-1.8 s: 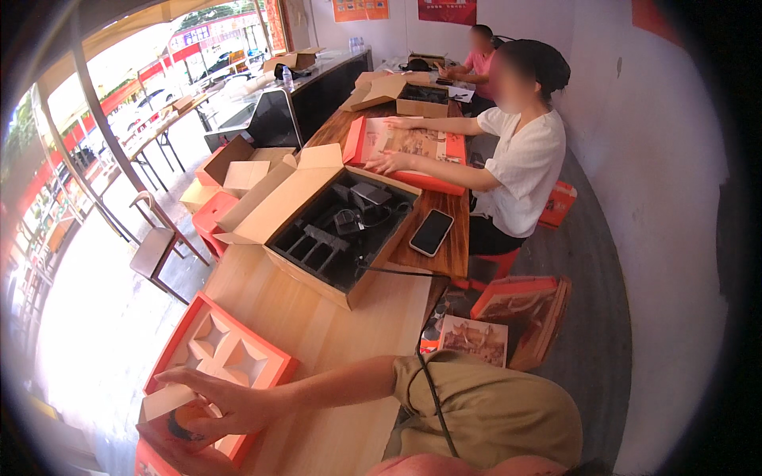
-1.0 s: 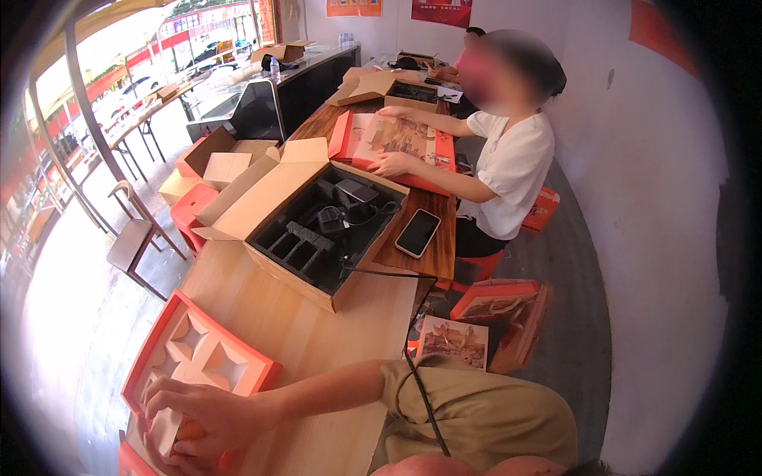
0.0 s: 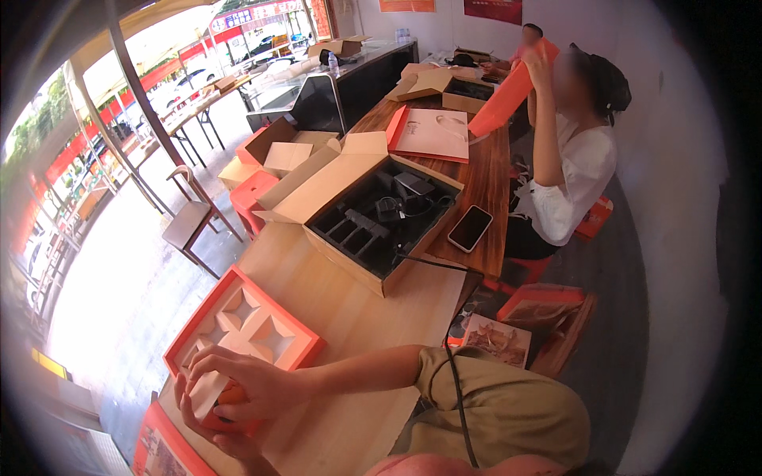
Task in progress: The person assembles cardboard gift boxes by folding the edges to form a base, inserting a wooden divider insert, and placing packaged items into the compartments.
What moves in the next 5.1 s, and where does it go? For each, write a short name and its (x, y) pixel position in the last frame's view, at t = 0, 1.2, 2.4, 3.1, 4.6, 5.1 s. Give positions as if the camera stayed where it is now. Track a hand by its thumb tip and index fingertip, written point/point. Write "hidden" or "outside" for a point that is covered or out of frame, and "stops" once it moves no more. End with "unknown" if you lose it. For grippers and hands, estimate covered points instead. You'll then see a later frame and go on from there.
small orange carton with moon print: (224, 399) (201, 368) (219, 317) (256, 319) stops
left hand: (207, 435)/(180, 394) (239, 373)/(172, 361) (228, 334)/(193, 304) (261, 335)/(250, 295) (345, 411)/(344, 400) (343, 410)/(342, 401)
right hand: (226, 409)/(196, 381) (225, 376)/(199, 323) (276, 318)/(255, 297) (291, 339)/(278, 315) (330, 258)/(302, 259) (286, 291)/(277, 286)

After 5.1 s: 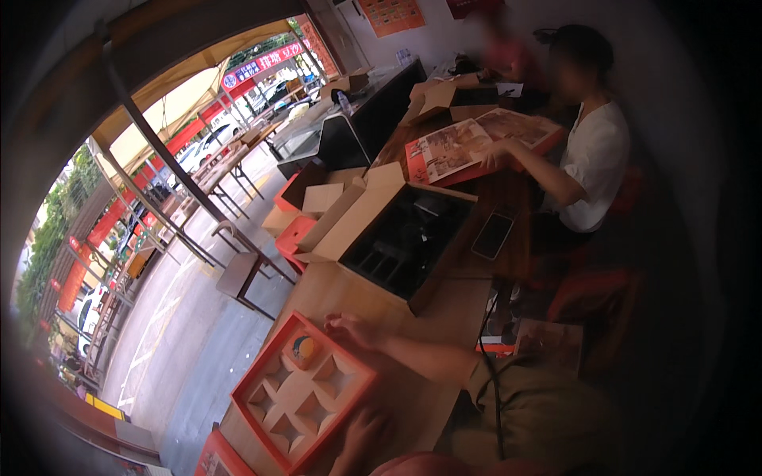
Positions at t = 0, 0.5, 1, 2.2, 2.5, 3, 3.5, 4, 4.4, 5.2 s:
small orange carton with moon print: hidden hidden hidden hidden hidden hidden hidden hidden outside (293, 462)
flat orange illustrated gift box lid: (220, 461) (220, 461) (220, 461) (220, 461) (220, 461) (220, 461) outside outside outside outside
left hand: (390, 424)/(388, 416) (350, 435)/(344, 423) (331, 434)/(321, 423) (274, 472)/(258, 465) outside outside outside outside outside outside/(280, 475)
right hand: (332, 322)/(324, 318) (331, 324)/(321, 319) (330, 326)/(320, 323) (333, 325)/(323, 321) (351, 312)/(342, 311) outside outside outside outside (277, 444)/(262, 437)

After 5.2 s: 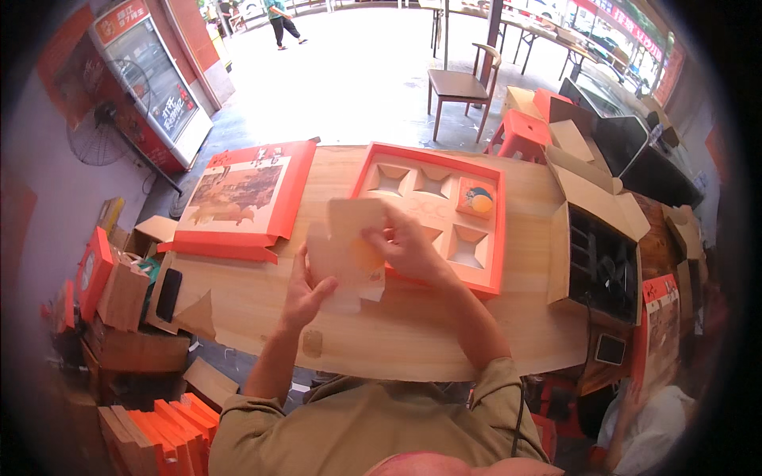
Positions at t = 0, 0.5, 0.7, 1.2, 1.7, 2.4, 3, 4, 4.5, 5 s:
small orange carton with moon print: (349, 252) (361, 286) (386, 311) (402, 327) hidden hidden (426, 301) (371, 312) (422, 171) (416, 185)
left hand: (330, 276)/(312, 241) (352, 295)/(335, 256) (371, 314)/(363, 270) (384, 334)/(388, 296) (370, 331)/(373, 296) (318, 309)/(301, 279) (420, 284)/(412, 253) (346, 329)/(337, 296) (431, 220)/(399, 154) (409, 213)/(371, 148)
right hand: (369, 230)/(364, 207) (456, 180)/(434, 167) (473, 171)/(443, 165) (423, 270)/(402, 250) unknown

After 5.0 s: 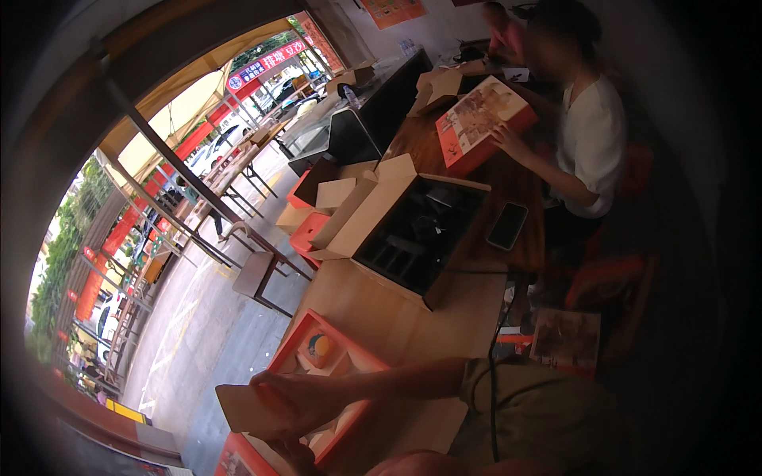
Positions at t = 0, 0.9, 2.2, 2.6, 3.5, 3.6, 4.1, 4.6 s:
small orange carton with moon print: (264, 407) (260, 391) (287, 406) (301, 409) outside outside outside outside
left hand: (289, 415)/(231, 415) (274, 412)/(241, 404) (279, 417)/(271, 403) (276, 406)/(273, 393) outside outside outside outside
right hand: (283, 440)/(252, 388) (278, 401)/(253, 360) (285, 413)/(254, 387) (294, 378)/(275, 354) (339, 286)/(305, 290) (326, 313)/(297, 321) outside outside

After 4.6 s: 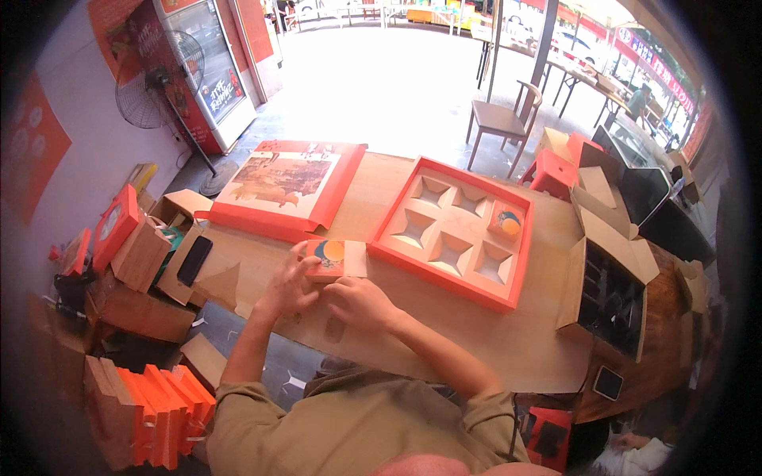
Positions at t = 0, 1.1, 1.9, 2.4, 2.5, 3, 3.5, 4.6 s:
small orange carton with moon print: (335, 259) hidden hidden hidden hidden (456, 179) (487, 184) (478, 212)
black smartphone: (194, 261) hidden (501, 256) hidden hidden hidden hidden hidden
left hand: (320, 290)/(315, 260) (274, 211)/(264, 192) (472, 273)/(486, 215) unknown
right hand: (332, 307)/(326, 290) (324, 218)/(338, 193) (335, 250)/(343, 219) (326, 220)/(347, 185) (334, 220)/(363, 181) (434, 193)/(449, 176) (473, 195)/(487, 186) (459, 207)/(486, 175)

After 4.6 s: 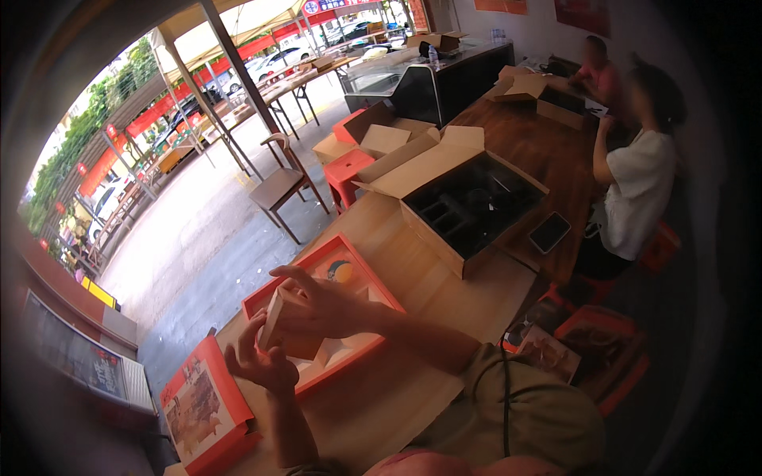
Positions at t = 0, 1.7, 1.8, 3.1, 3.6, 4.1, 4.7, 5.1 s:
small orange carton with moon print: (294, 324) (289, 312) (291, 314) (318, 327) (360, 303) (356, 315) (351, 313) (350, 315)
left hand: (273, 338)/(262, 324) (285, 332)/(248, 298) (289, 334)/(248, 297) (321, 347)/(295, 304) (361, 329)/(350, 284) (359, 332)/(361, 292) (355, 327)/(353, 292) (349, 328)/(353, 293)
right hand: (285, 330)/(270, 292) (313, 318)/(294, 260) (312, 316)/(297, 258) (370, 299)/(362, 265) (381, 297)/(368, 272) (378, 290)/(368, 273) (367, 287)/(357, 274) (362, 297)/(358, 276)

